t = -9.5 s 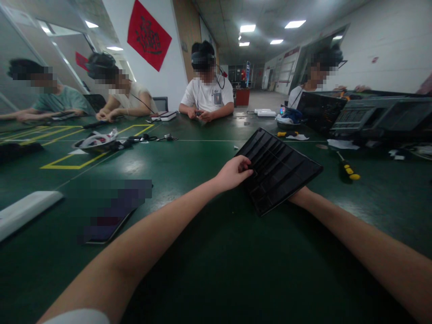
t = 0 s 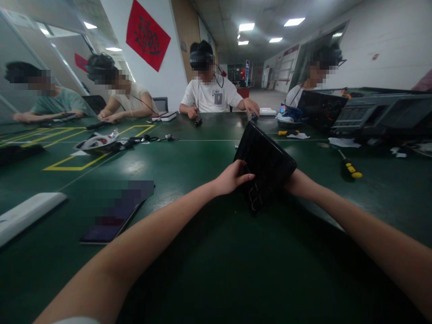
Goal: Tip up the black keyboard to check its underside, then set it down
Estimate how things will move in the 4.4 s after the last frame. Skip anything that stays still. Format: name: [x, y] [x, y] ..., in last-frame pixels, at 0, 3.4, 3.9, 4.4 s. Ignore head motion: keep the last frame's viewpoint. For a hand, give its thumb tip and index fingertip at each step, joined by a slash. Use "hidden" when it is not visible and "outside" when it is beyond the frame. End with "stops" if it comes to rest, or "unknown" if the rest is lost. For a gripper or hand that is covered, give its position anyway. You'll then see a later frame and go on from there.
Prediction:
black keyboard: [264, 166] [273, 173] stops
left hand: [253, 177]/[249, 168] [248, 179]/[250, 179] [250, 174]/[245, 178] [248, 177]/[249, 173]

